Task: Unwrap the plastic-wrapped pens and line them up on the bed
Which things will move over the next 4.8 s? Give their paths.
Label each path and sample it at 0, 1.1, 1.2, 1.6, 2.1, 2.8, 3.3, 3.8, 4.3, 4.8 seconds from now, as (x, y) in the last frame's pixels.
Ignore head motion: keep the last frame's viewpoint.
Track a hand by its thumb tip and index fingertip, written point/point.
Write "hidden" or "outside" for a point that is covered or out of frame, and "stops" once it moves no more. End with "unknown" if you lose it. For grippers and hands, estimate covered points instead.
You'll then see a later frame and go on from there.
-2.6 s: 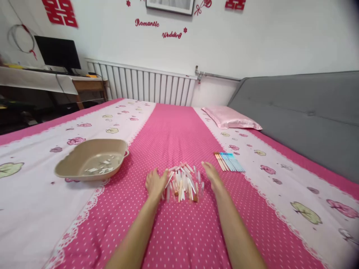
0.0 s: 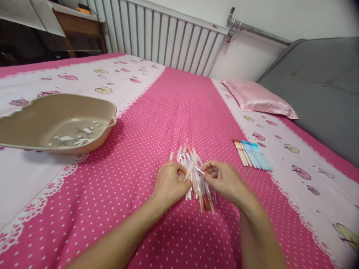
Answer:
pile of pink and white pen parts: (195, 182) (195, 182) (195, 182) (195, 182) (195, 182) (195, 182) (185, 176) stops
white pen refill: (199, 170) (236, 153) (233, 153) (227, 153) (214, 157) (175, 142) (165, 138) (157, 137) (160, 140) (161, 140)
peach pen front section: hidden (192, 164) (193, 165) (193, 167) (190, 168) (172, 152) (163, 149) (155, 148) (158, 149) (159, 149)
left hand: (186, 178)/(186, 176) (187, 171)/(193, 165) (188, 172)/(194, 166) (190, 172)/(196, 167) (191, 172)/(197, 167) (174, 154)/(177, 150) (164, 148)/(167, 148) (156, 146)/(159, 149) (158, 150)/(161, 152) (159, 149)/(162, 152)
right hand: (207, 176)/(202, 172) (252, 143)/(261, 128) (250, 144)/(258, 128) (240, 145)/(247, 132) (229, 148)/(234, 136) (212, 151)/(208, 141) (196, 168)/(189, 163) (207, 160)/(202, 158) (207, 164)/(204, 156) (211, 164)/(204, 156)

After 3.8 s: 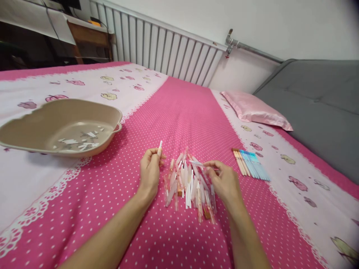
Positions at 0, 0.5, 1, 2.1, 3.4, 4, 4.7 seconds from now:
pile of pink and white pen parts: (190, 185) (189, 185) (188, 183) (188, 183) (181, 181) (194, 189) (194, 189)
peach pen barrel with brown end: (180, 187) (180, 187) (180, 187) (180, 187) (180, 187) (180, 187) (183, 174)
right hand: (209, 168)/(203, 166) (208, 172)/(205, 164) (212, 172)/(205, 164) (207, 176)/(205, 175) (189, 187)/(178, 180) (179, 198)/(180, 182) (185, 178)/(181, 174)

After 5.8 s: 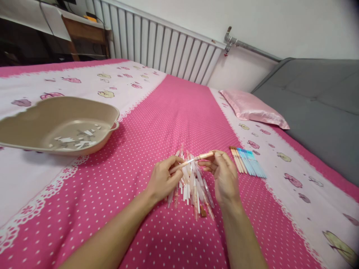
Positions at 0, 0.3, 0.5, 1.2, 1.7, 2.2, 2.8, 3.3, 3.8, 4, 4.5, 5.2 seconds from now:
peach pen front section: (179, 167) (179, 167) (179, 166) (179, 167) (179, 168) (180, 168) (183, 166) (183, 167) (186, 170) (186, 170) (185, 168) (187, 171)
peach pen barrel with brown end: (205, 155) (202, 156) (200, 157) (199, 158) (197, 158) (199, 158) (200, 157) (200, 156) (201, 159) (201, 159) (197, 154) (200, 158)
left hand: (179, 170)/(184, 167) (179, 171)/(185, 167) (178, 171)/(185, 167) (178, 171)/(184, 167) (178, 172)/(184, 168) (183, 170)/(188, 166) (186, 168)/(190, 164) (189, 169)/(191, 164) (191, 170)/(193, 167) (191, 172)/(193, 167) (189, 170)/(193, 168) (191, 172)/(193, 171)
right hand: (215, 151)/(210, 155) (212, 152)/(207, 156) (210, 153)/(204, 156) (209, 153)/(204, 156) (207, 153)/(202, 156) (192, 162)/(191, 158) (193, 161)/(191, 162) (193, 164)/(196, 150) (193, 163)/(196, 152) (193, 163)/(196, 153) (196, 163)/(194, 145) (191, 166)/(194, 153)

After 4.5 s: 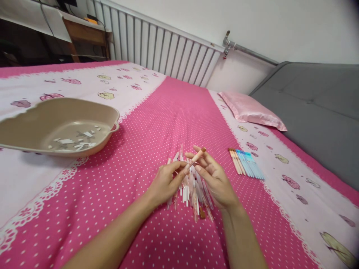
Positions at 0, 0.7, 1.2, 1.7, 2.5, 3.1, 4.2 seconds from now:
peach pen front section: (185, 170) (187, 172) (185, 181) (188, 176) (190, 176) (160, 161) (162, 163)
peach pen barrel with brown end: (197, 156) (200, 160) (198, 157) (197, 158) (197, 160) (156, 139) (160, 141)
left hand: (189, 171)/(193, 170) (191, 174)/(192, 173) (192, 172)/(194, 184) (196, 178)/(192, 179) (198, 180)/(192, 182) (164, 150)/(163, 155) (166, 152)/(165, 157)
right hand: (196, 165)/(194, 147) (191, 167)/(194, 155) (196, 165)/(194, 149) (193, 168)/(193, 156) (192, 171)/(193, 157) (196, 162)/(194, 155) (212, 175)/(205, 171)

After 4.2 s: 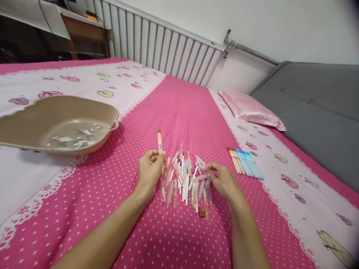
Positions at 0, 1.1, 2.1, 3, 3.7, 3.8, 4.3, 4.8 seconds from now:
peach pen front section: (162, 161) (163, 161) (181, 168) (183, 168) (184, 170) (184, 170) (182, 167) (175, 163)
peach pen barrel with brown end: (160, 140) (162, 140) (195, 155) (200, 160) (201, 164) (201, 164) (194, 154) (173, 139)
brown bear-shaped pen topper: (202, 212) hidden (210, 155) (213, 154) (212, 159) (213, 158) (203, 144) (171, 126)
left hand: (166, 151)/(164, 156) (167, 151)/(166, 156) (186, 168)/(186, 167) (189, 170)/(187, 169) (189, 172)/(189, 171) (190, 172)/(189, 171) (188, 169)/(188, 167) (178, 158)/(179, 156)
right hand: (211, 174)/(204, 170) (205, 219)/(200, 206) (212, 159)/(209, 152) (219, 158)/(214, 151) (219, 158)/(211, 151) (218, 158)/(212, 150) (209, 159)/(209, 148) (176, 177)/(176, 169)

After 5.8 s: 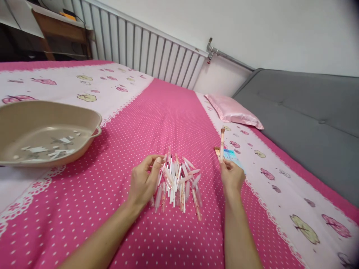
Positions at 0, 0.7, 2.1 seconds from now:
peach pen front section: (221, 157) (219, 164) (219, 164)
peach pen barrel with brown end: (222, 141) (217, 156) (217, 155)
brown bear-shaped pen topper: (223, 130) (214, 150) (214, 148)
right hand: (222, 162)/(221, 160) (222, 169)/(220, 169) (221, 169)/(224, 169)

